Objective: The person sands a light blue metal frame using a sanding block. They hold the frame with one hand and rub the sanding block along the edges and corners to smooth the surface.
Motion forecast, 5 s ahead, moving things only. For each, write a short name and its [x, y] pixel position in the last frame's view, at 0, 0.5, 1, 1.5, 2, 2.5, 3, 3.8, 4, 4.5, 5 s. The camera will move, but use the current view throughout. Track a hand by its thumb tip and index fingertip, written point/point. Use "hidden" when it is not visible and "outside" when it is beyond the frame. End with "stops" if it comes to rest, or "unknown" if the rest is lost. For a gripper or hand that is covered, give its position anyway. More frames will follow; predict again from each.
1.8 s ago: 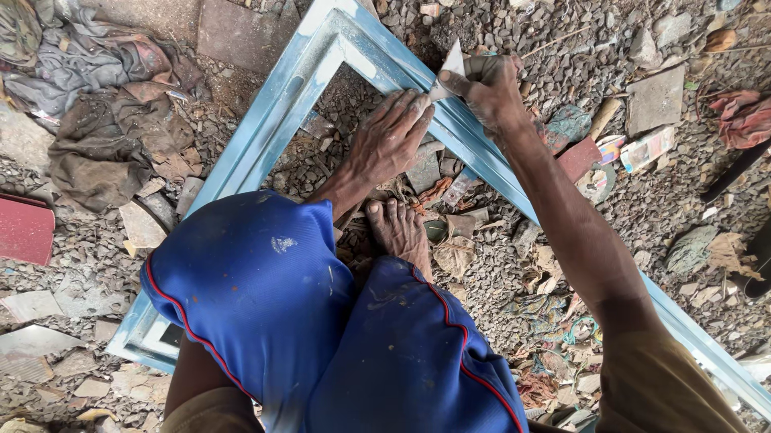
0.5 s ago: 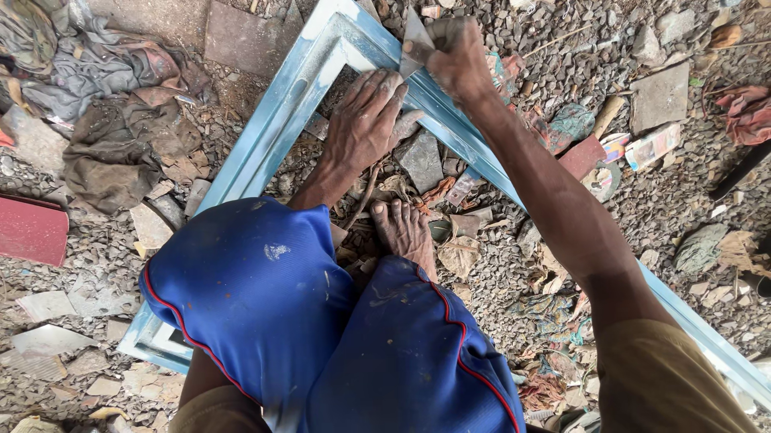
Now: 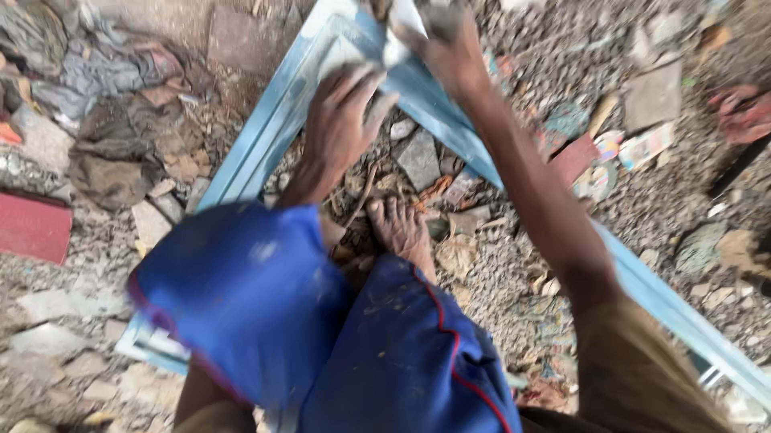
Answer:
triangular metal scraper blade: [402, 31] [445, 187] [482, 179] [454, 94] [451, 105] [435, 95] [484, 150] [487, 119] [471, 111] [413, 171] [461, 172]
left hand: [401, 94]/[386, 70] [432, 198]/[434, 185] [426, 197]/[432, 184] [391, 176]/[393, 162] [377, 166]/[394, 150] [394, 150]/[382, 150] [424, 206]/[417, 203] [417, 195]/[404, 184] [411, 167]/[410, 147] [411, 184]/[398, 187] [431, 205]/[417, 199]
right hand: [391, 22]/[394, 30] [443, 192]/[443, 207] [484, 175]/[481, 180] [462, 74]/[455, 78] [462, 90]/[467, 83] [429, 72]/[435, 58] [500, 145]/[497, 136] [490, 121]/[499, 115] [475, 108]/[489, 112] [424, 175]/[423, 166] [470, 164]/[475, 153]

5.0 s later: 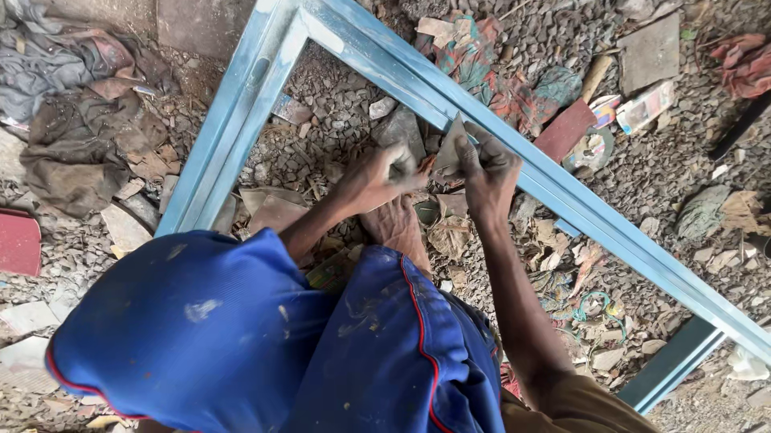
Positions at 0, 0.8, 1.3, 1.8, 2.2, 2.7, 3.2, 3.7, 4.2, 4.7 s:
triangular metal scraper blade: [452, 147] [422, 109] [381, 76] [334, 61] [375, 178] [431, 164] [431, 148] [392, 119] [374, 104] [350, 91]
left hand: [422, 184]/[407, 179] [410, 120]/[416, 135] [368, 86]/[377, 100] [326, 74]/[331, 83] [384, 164]/[380, 149] [344, 156]/[355, 157] [404, 156]/[404, 150] [381, 118]/[391, 139] [329, 94]/[343, 123] [280, 80]/[299, 111]
right hand: [461, 137]/[467, 125] [428, 96]/[426, 99] [390, 64]/[387, 63] [338, 53]/[337, 48] [395, 172]/[396, 152] [444, 158]/[444, 149] [440, 135]/[438, 135] [408, 101]/[401, 106] [400, 95]/[391, 98] [371, 85]/[361, 89]

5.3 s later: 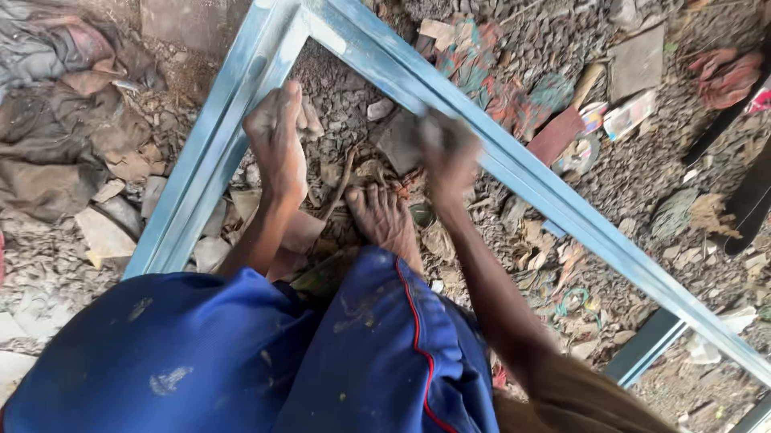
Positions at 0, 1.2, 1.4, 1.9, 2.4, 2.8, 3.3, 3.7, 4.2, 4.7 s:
triangular metal scraper blade: [424, 130] [360, 112] [375, 151] [386, 177] [399, 176] [435, 146] [418, 145] [428, 147] [451, 123] [410, 117]
left hand: [288, 89]/[307, 118] [327, 106]/[321, 87] [332, 113]/[341, 93] [371, 147]/[370, 142] [384, 148]/[392, 154] [401, 180]/[397, 136] [410, 173]/[413, 166] [417, 178]/[412, 173] [391, 161]/[390, 132] [406, 168]/[405, 149]
right hand: [427, 120]/[430, 118] [378, 115]/[394, 120] [389, 141]/[388, 134] [400, 153]/[401, 146] [421, 149]/[419, 141] [452, 126]/[454, 122] [428, 138]/[429, 130] [445, 128]/[444, 126] [438, 132]/[452, 115] [384, 112]/[395, 94]

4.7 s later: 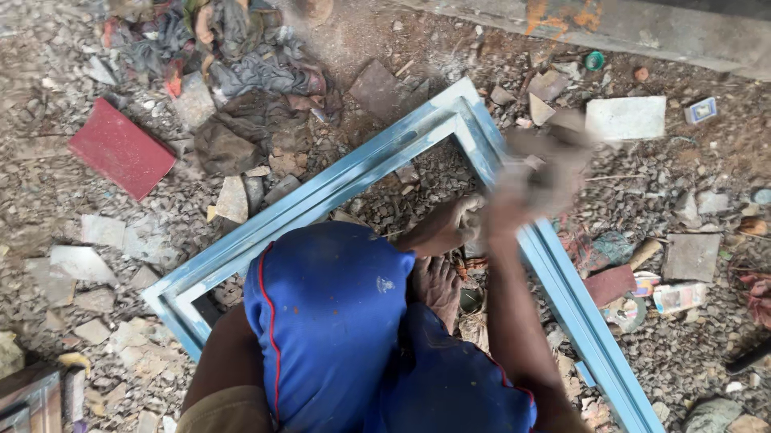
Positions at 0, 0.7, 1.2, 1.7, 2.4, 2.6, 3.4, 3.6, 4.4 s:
triangular metal scraper blade: [536, 162] [687, 222] hidden hidden hidden hidden hidden hidden [525, 187]
left hand: [487, 228]/[489, 217] [471, 216]/[479, 187] [445, 179]/[467, 148] [450, 180]/[469, 146] [445, 182]/[468, 147] [443, 181]/[470, 147] [439, 190]/[462, 152] [439, 182]/[464, 146] [462, 192]/[462, 159]
right hand: [519, 154]/[534, 143] [668, 216]/[692, 200] outside [709, 268]/[697, 263] [758, 357]/[744, 368] [711, 317]/[701, 334] outside outside [516, 180]/[516, 178]

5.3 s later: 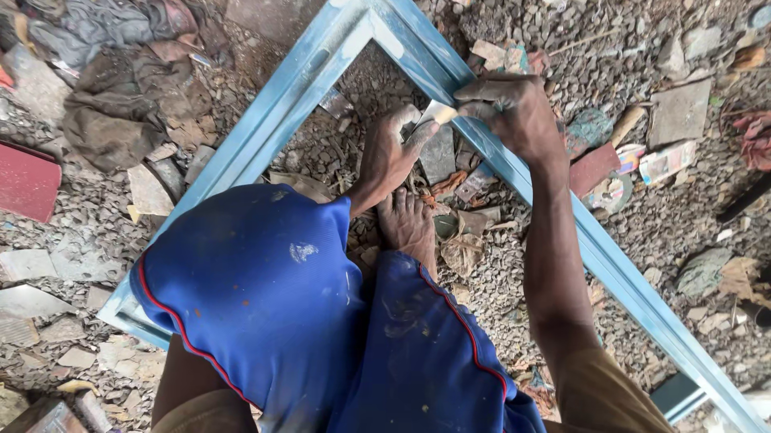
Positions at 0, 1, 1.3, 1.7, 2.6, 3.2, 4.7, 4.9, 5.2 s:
triangular metal scraper blade: [434, 117] [433, 104] [421, 91] [412, 90] [393, 88] [412, 122] [402, 68] [406, 60] [418, 44]
left hand: [441, 123]/[431, 119] [461, 100]/[435, 108] [446, 87]/[429, 96] [441, 83]/[412, 92] [408, 91]/[412, 91] [425, 126]/[430, 136] [421, 51]/[419, 45] [424, 48]/[421, 40] [440, 39]/[442, 31]
right hand: [459, 106]/[457, 92] [453, 91]/[455, 83] [453, 73]/[446, 66] [432, 61]/[425, 58] [424, 40]/[409, 39] [429, 104]/[426, 123] [421, 43]/[417, 32] unknown

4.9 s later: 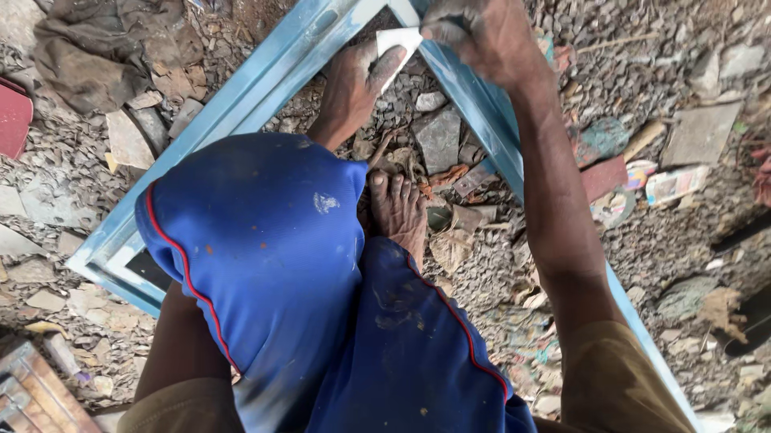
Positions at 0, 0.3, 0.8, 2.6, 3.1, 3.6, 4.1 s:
triangular metal scraper blade: [398, 46] [412, 30] [437, 40] [361, 79] [323, 120] [294, 152] [294, 152]
left hand: [420, 35]/[420, 23] [439, 27]/[444, 17] [458, 31]/[457, 29] [401, 61]/[404, 53] [359, 174]/[349, 149] [35, 118]/outside outside

